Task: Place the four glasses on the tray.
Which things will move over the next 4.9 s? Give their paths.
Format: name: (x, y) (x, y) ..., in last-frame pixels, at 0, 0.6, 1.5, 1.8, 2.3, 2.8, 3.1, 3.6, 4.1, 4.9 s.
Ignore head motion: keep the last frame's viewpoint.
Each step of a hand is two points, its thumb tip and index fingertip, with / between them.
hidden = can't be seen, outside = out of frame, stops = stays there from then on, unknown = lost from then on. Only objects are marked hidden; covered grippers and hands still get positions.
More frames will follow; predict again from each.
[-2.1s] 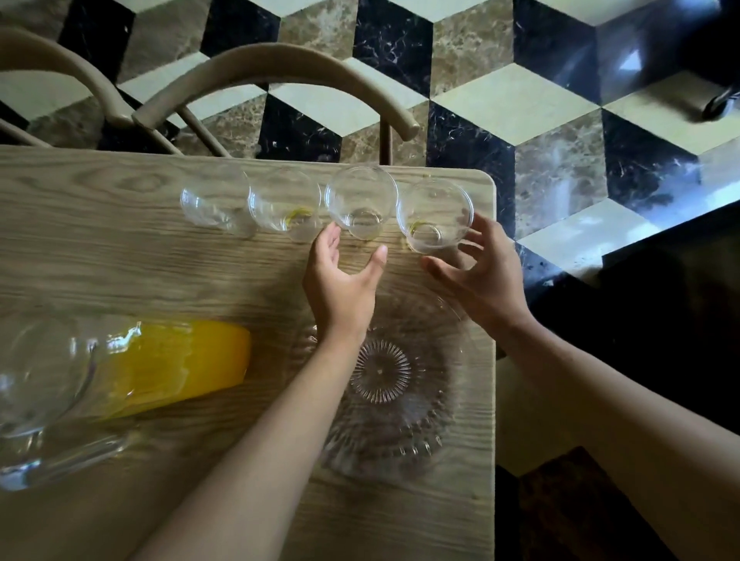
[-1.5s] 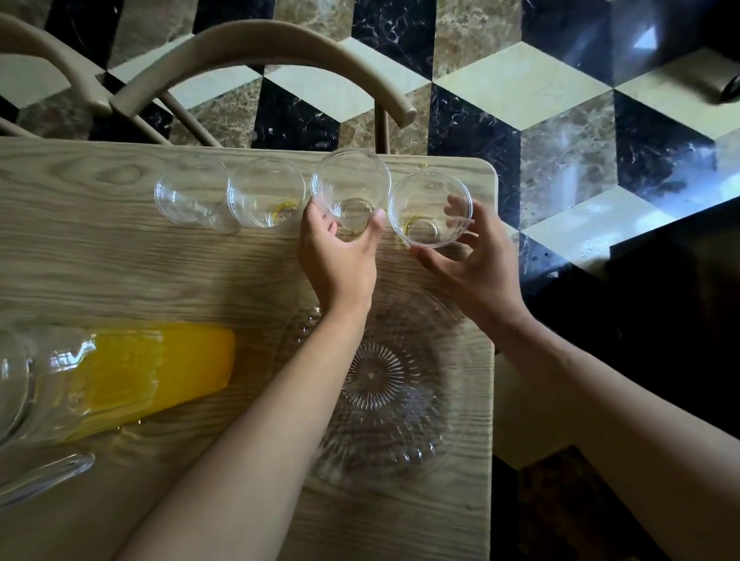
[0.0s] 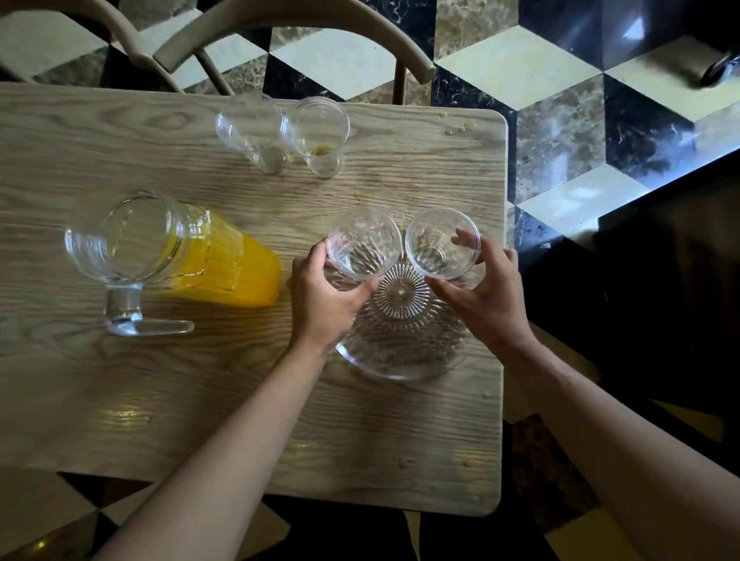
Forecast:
clear plastic cup: (318, 134) (318, 134) (318, 134) (318, 134) (318, 134) (320, 137) (320, 121) (332, 33) (492, 202) (446, 330)
clear plastic cup: (254, 131) (254, 131) (254, 131) (254, 131) (254, 131) (261, 134) (245, 117) outside (266, 153) (368, 329)
left hand: (389, 272)/(339, 244) (386, 289)/(336, 247) (339, 241)/(256, 137) (153, 14)/outside (252, 189)/(214, 124) (273, 179)/(250, 130) (262, 166)/(238, 116) outside (318, 236)/(245, 131) (380, 363)/(340, 310)
right hand: (430, 281)/(457, 235) (426, 290)/(459, 243) (376, 232)/(441, 132) (317, 148)/(379, 44) (352, 190)/(362, 118) (342, 182)/(339, 126) (336, 168)/(339, 111) (346, 120)/(363, 23) (472, 265)/(502, 170) (436, 365)/(459, 312)

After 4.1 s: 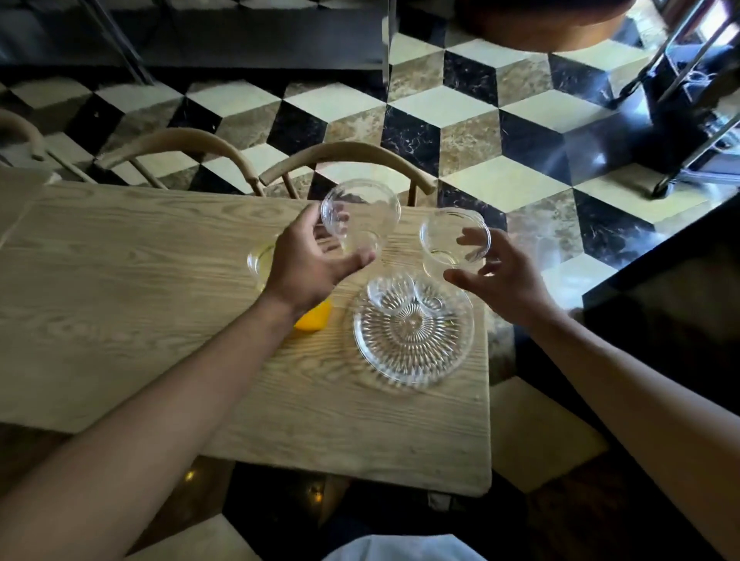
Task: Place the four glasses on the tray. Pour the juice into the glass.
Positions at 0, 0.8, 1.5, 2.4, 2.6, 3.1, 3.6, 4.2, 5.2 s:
clear plastic cup: (452, 242) (442, 338) stops
clear plastic cup: (361, 217) (390, 339) (388, 335) stops
glass pitcher of orange juice: (289, 287) (289, 287) (289, 287) (289, 287) (289, 287) (289, 287) (289, 287) (293, 277) (286, 328)
left hand: (373, 256)/(346, 212) (397, 369)/(369, 332) (394, 368)/(366, 329) (389, 375)/(351, 331) (389, 386)/(347, 340) (348, 433)/(311, 393) (284, 357)/(248, 337) (297, 323)/(296, 275) (310, 373)/(289, 336)
right hand: (447, 274)/(461, 232) (437, 368)/(452, 332) (435, 366)/(450, 331) (438, 376)/(462, 334) (440, 386)/(468, 344) (409, 424)/(425, 392) (303, 325)/(308, 315) (283, 300)/(277, 307) (300, 347)/(288, 370)

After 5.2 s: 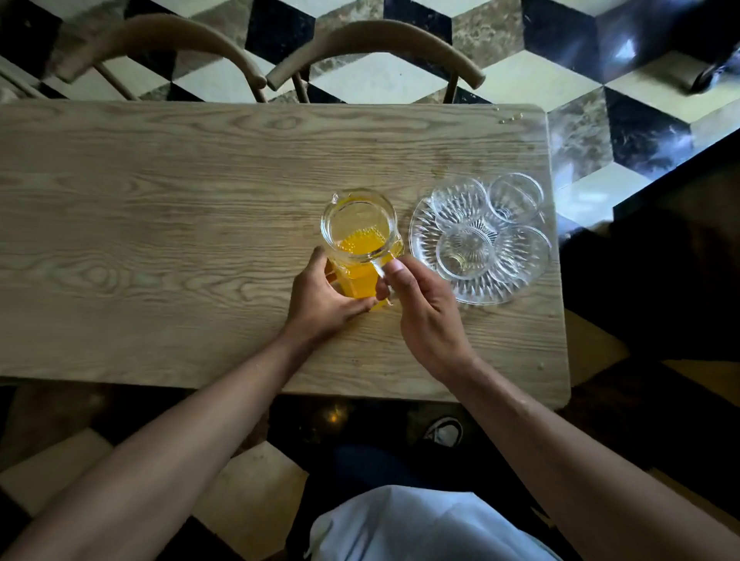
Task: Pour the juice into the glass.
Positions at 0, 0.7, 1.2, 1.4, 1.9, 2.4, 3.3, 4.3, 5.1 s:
glass pitcher of orange juice: (362, 246) (552, 318) (639, 283) (652, 274) (644, 278) (650, 273) (614, 277) (620, 274) (628, 274)
left hand: (386, 296)/(348, 260) (563, 364)/(504, 324) (639, 344)/(576, 295) (661, 335)/(592, 294) (679, 313)/(586, 295) (646, 316)/(595, 301) (654, 310)/(580, 293) (656, 307)/(594, 295) (678, 295)/(601, 294)
right hand: (390, 264)/(380, 291) (649, 335)/(644, 369) outside/(697, 309) outside/(723, 276) (707, 246)/(663, 265) (689, 234)/(712, 258) (618, 234)/(624, 257) (608, 214)/(614, 241) (594, 216)/(600, 240)

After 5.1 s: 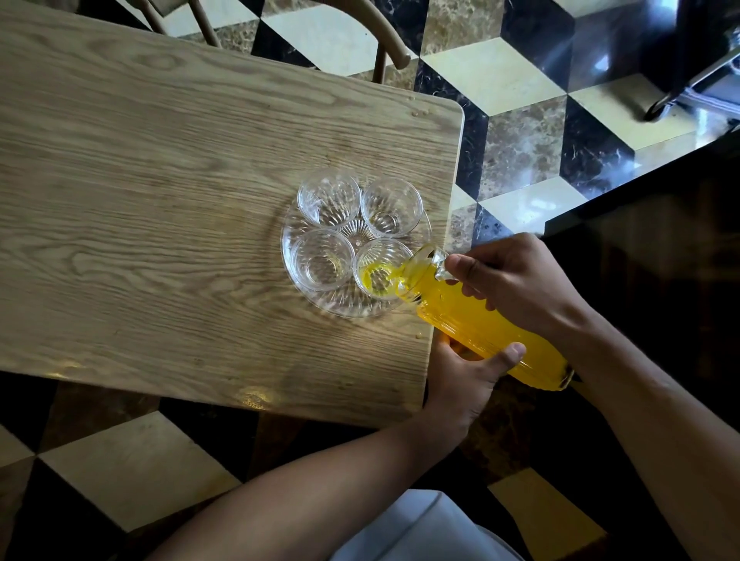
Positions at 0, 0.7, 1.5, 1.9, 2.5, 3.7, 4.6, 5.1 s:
glass pitcher of orange juice: (481, 318) (483, 315) (481, 319) (481, 320) (471, 310) (425, 312) stops
left hand: (526, 347)/(474, 325) (524, 349)/(479, 326) (515, 353)/(475, 331) (517, 350)/(475, 328) (515, 339)/(454, 316) (466, 339)/(427, 326) (465, 338)/(430, 337) (457, 334)/(429, 339)
right hand: (446, 253)/(453, 280) (443, 251)/(448, 276) (437, 250)/(443, 278) (435, 249)/(442, 277) (446, 249)/(447, 275) (374, 236)/(386, 270) (367, 232)/(380, 267) (360, 227)/(371, 262)

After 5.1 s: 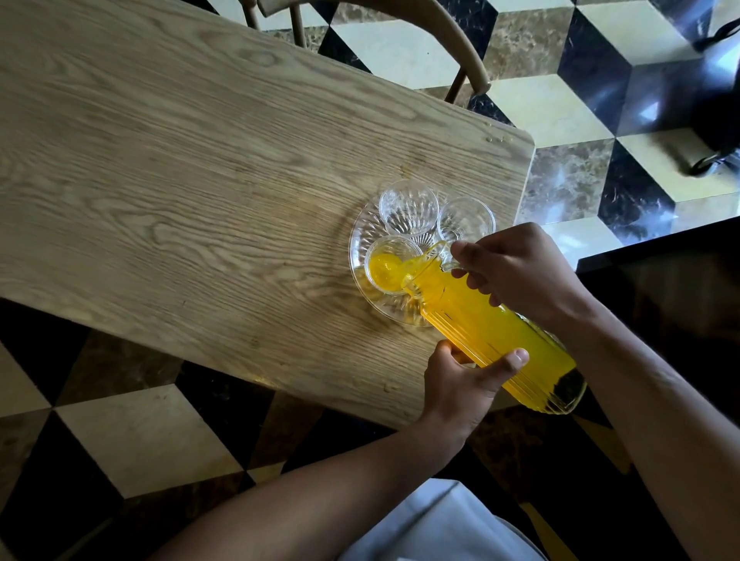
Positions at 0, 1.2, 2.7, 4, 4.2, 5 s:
glass pitcher of orange juice: (494, 329) (498, 327) (553, 318) (558, 271) (565, 269) (568, 270)
left hand: (525, 355)/(481, 356) (532, 357)/(486, 357) (577, 358)/(507, 334) (593, 294)/(524, 299) (594, 298)/(540, 301) (597, 295)/(555, 305)
right hand: (452, 240)/(456, 274) (454, 234)/(458, 270) (604, 247)/(581, 274) (544, 197)/(547, 231) (542, 192)/(545, 226) (531, 191)/(534, 223)

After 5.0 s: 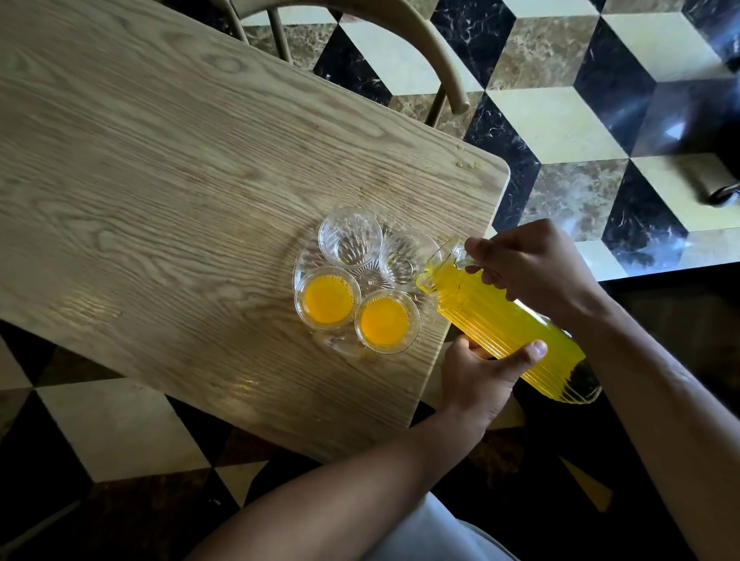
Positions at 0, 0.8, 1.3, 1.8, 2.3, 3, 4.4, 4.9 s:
glass pitcher of orange juice: (509, 322) (511, 324) (513, 324) (513, 328) (505, 320) (485, 294) (454, 276) (450, 277)
left hand: (540, 351)/(505, 351) (550, 350)/(503, 351) (552, 346)/(505, 353) (548, 347)/(499, 355) (544, 346)/(490, 353) (533, 321)/(465, 328) (498, 279)/(456, 305) (487, 275)/(457, 303)
right hand: (468, 236)/(471, 270) (461, 234)/(465, 265) (460, 230)/(465, 264) (459, 232)/(463, 264) (470, 230)/(475, 267) (447, 200)/(448, 235) (385, 182)/(396, 218) (378, 184)/(391, 217)

